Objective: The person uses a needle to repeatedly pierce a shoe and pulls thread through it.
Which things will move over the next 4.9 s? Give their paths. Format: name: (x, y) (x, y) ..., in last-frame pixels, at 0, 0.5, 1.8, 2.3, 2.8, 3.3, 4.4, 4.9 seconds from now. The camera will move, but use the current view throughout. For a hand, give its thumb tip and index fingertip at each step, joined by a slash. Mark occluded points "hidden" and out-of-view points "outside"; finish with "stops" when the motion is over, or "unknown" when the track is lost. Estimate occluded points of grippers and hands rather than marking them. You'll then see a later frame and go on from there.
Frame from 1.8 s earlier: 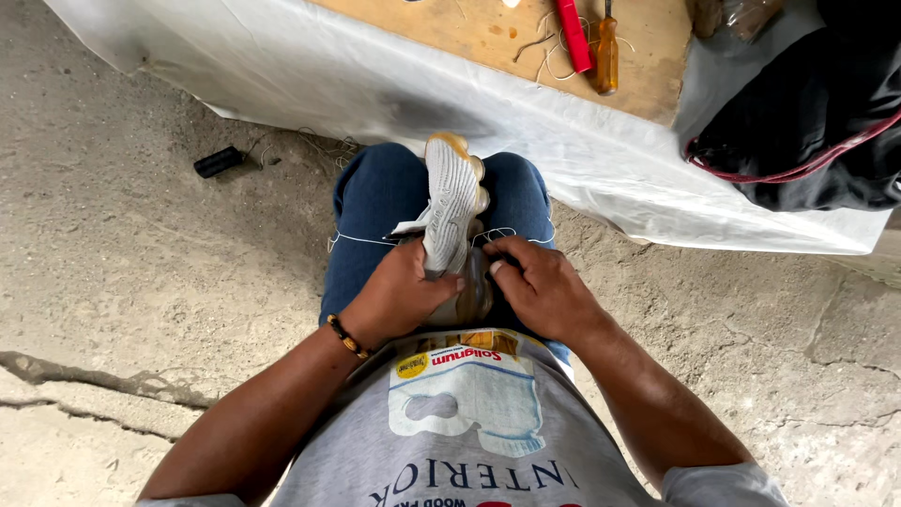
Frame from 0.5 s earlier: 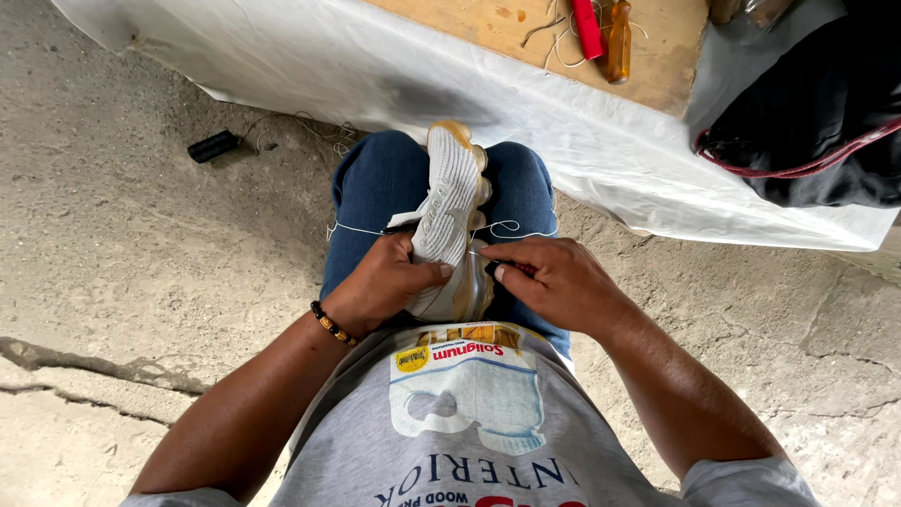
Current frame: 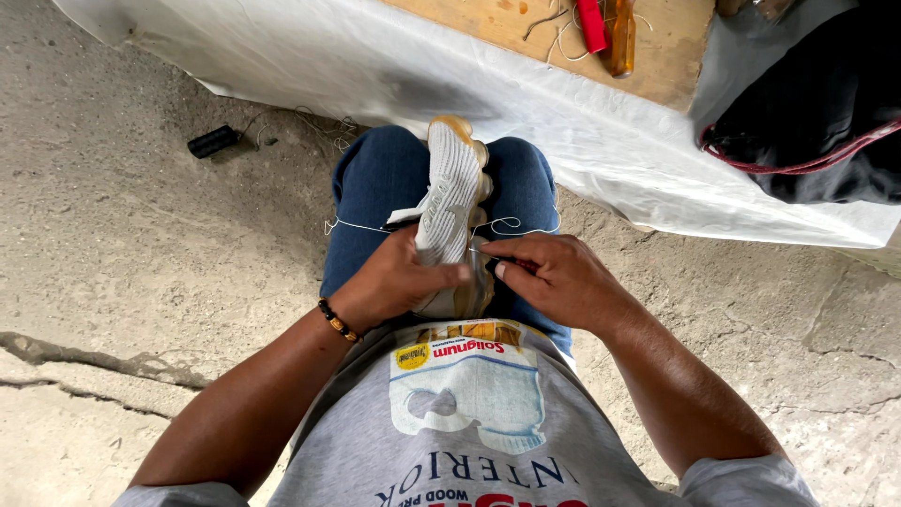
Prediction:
white thread: (504, 224) (504, 224) (504, 224) (504, 224) (504, 224) (504, 224) (504, 224) (396, 223)
left hand: (481, 269)/(480, 245) (463, 268)/(462, 248) (461, 268)/(462, 253) (454, 269)/(454, 258) (458, 267)/(454, 260) (456, 269)/(452, 264) (460, 267)/(454, 262) (387, 229)/(385, 241)

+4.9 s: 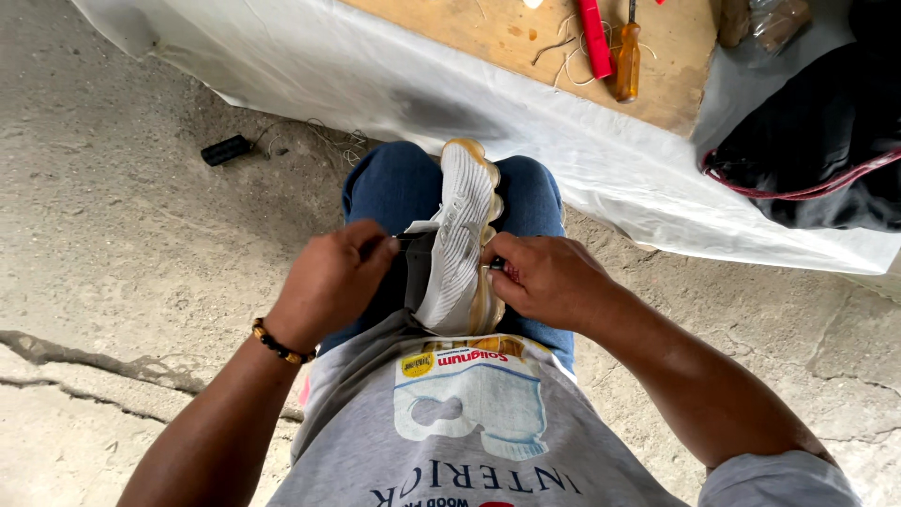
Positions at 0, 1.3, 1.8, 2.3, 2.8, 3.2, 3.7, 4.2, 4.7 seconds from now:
red-handled stitching awl: (497, 263) (497, 262) (506, 265) (527, 260) (535, 272) (518, 262) (510, 260) stops
white thread: (404, 238) (350, 254) (353, 253) (502, 249) (502, 253) (489, 257) stops
left hand: (394, 244)/(392, 255) (434, 274)/(445, 268) (437, 277)/(453, 269) (433, 274)/(434, 267) (419, 279)/(407, 286) (371, 250)/(353, 271) (386, 256)/(369, 273) (389, 254)/(377, 273) (394, 253)/(378, 273)
right hand: (491, 277)/(489, 263) (487, 272)/(494, 260) (486, 272)/(505, 259) (490, 287)/(514, 251) (531, 254)/(513, 252) (505, 268)/(501, 250) (502, 265)/(493, 254) (501, 262)/(494, 256) (511, 266)/(508, 256)

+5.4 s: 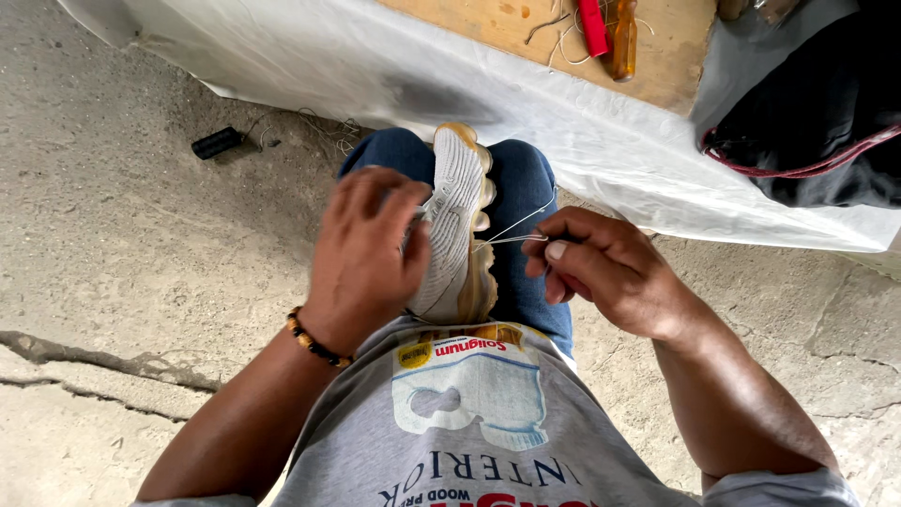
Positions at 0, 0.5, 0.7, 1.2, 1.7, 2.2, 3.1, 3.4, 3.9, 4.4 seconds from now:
white sneaker with tan sole: (453, 225) (462, 178) (467, 262) stops
red-handled stitching awl: (555, 241) (600, 249) (591, 251) (567, 266) (554, 271) (557, 215) (525, 229) (599, 191) (598, 185) (648, 183)
white thread: (515, 237) (536, 246) (538, 231) (541, 203) (513, 212) (492, 189) (527, 140) (516, 196) (550, 171) (497, 176)
left hand: (418, 224)/(428, 193) (505, 248)/(503, 251) (512, 225)/(520, 219) (521, 199)/(526, 190) (485, 166)/(495, 152) (473, 150)/(475, 122) (528, 156)/(543, 141) (482, 183)/(494, 154) (548, 185)/(548, 183) (423, 184)/(421, 155)
right hand: (549, 250)/(522, 258) (595, 255)/(569, 266) (577, 263)/(545, 236) (536, 291)/(523, 282) (518, 282)/(506, 268) (518, 208)/(513, 203) (493, 229)/(490, 234) (552, 179)/(544, 175) (567, 176)/(559, 162) (601, 156)/(607, 166)

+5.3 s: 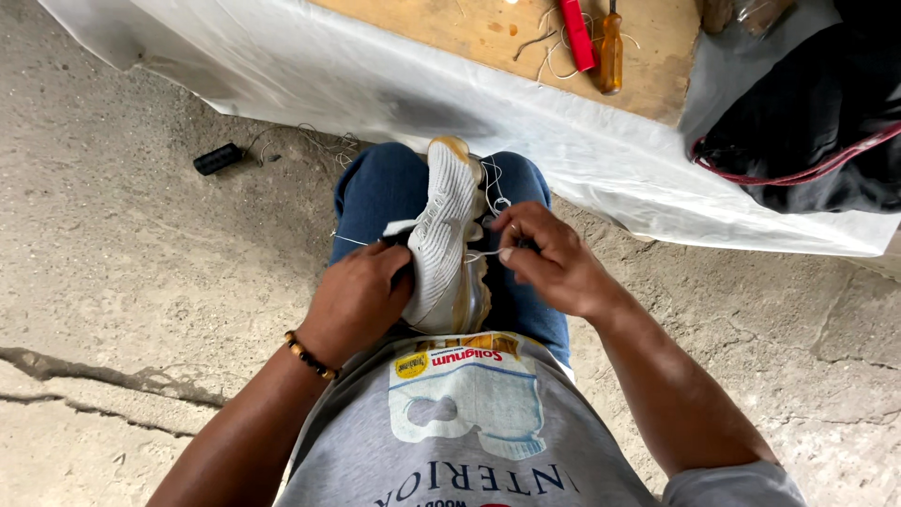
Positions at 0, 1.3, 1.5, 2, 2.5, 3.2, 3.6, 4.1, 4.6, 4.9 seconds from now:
red-handled stitching awl: (524, 245) (493, 268) (493, 268) (531, 266) (504, 283) (499, 284) (486, 282) stops
white thread: (490, 251) (496, 237) (498, 237) (515, 231) stops
left hand: (412, 278)/(406, 275) (411, 279)/(378, 294) (406, 277)/(382, 293) (434, 283)/(434, 251) (453, 288)/(455, 279) (446, 287)/(449, 280) stops
right hand: (505, 255)/(505, 262) (451, 281)/(495, 276) (453, 281)/(494, 276) (520, 268)/(499, 243) (503, 287)/(484, 266) (502, 284)/(483, 272) (494, 284)/(486, 284) (490, 286)/(476, 278) (485, 286)/(478, 279) (482, 286)/(480, 281)

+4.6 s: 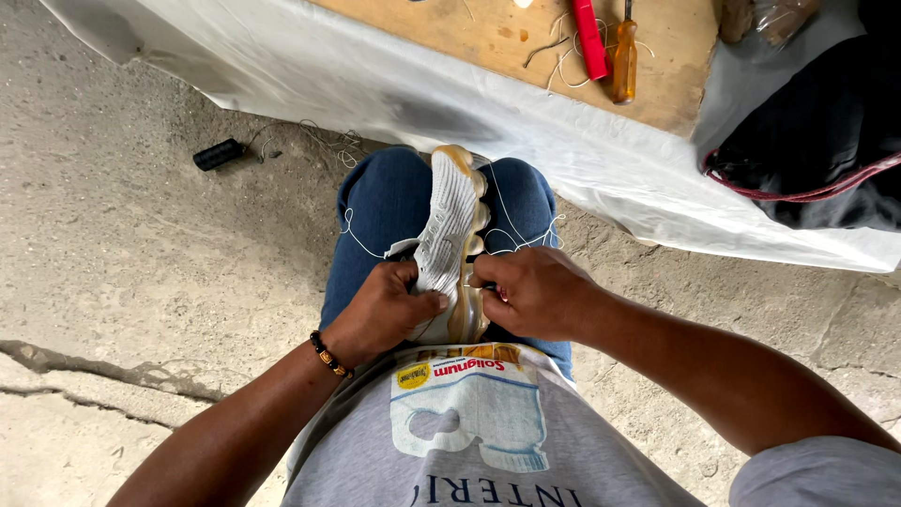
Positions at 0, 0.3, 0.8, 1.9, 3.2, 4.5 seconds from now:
white thread: (518, 239) (518, 239) (518, 239) (407, 281) (511, 238) (480, 271)
left hand: (442, 297)/(444, 295) (444, 294)/(445, 293) (449, 289)/(442, 295) (396, 285)/(399, 277) (435, 293)/(455, 284) (328, 252)/(328, 237)
right hand: (487, 297)/(479, 290) (483, 297)/(481, 291) (476, 297)/(478, 288) (488, 294)/(489, 277) (481, 290)/(503, 276) (497, 291)/(489, 276)

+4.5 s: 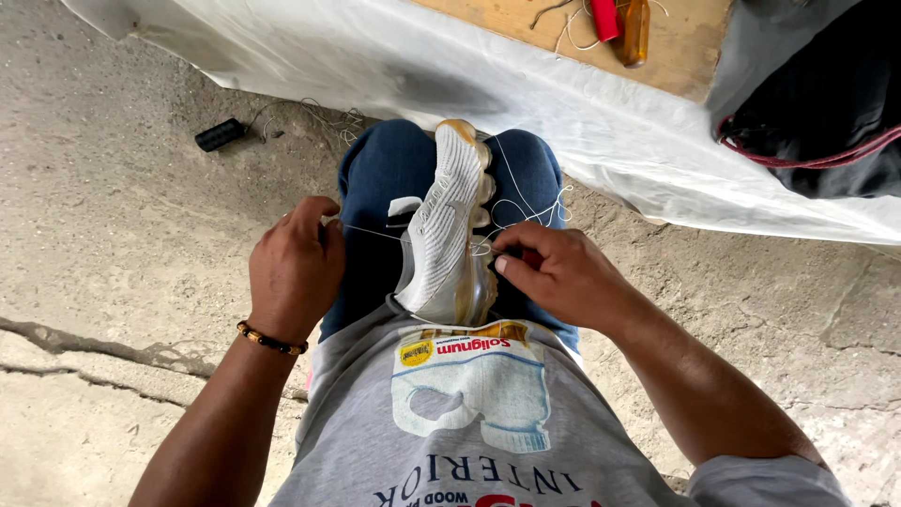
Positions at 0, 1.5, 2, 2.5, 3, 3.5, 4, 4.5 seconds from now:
red-handled stitching awl: (512, 253) (503, 243) (541, 248) (680, 274) (521, 238) (851, 264) (537, 235) (687, 174)
white thread: (486, 242) (491, 246) (510, 246) (567, 219) (513, 139) (659, 141) (535, 102) (532, 220)
left hand: (332, 226)/(332, 212) (386, 232)/(386, 208) (411, 238)/(422, 209) (524, 239)/(515, 241) (518, 176)/(521, 152) (528, 229)/(511, 236) (554, 143)/(561, 102) (396, 219)/(374, 240)
right hand: (503, 264)/(495, 249) (514, 254)/(502, 243) (546, 260)/(517, 265) (674, 306)/(648, 227) (486, 239)/(489, 237) (782, 236)/(778, 185) (504, 239)/(494, 235) (623, 161)/(630, 166)

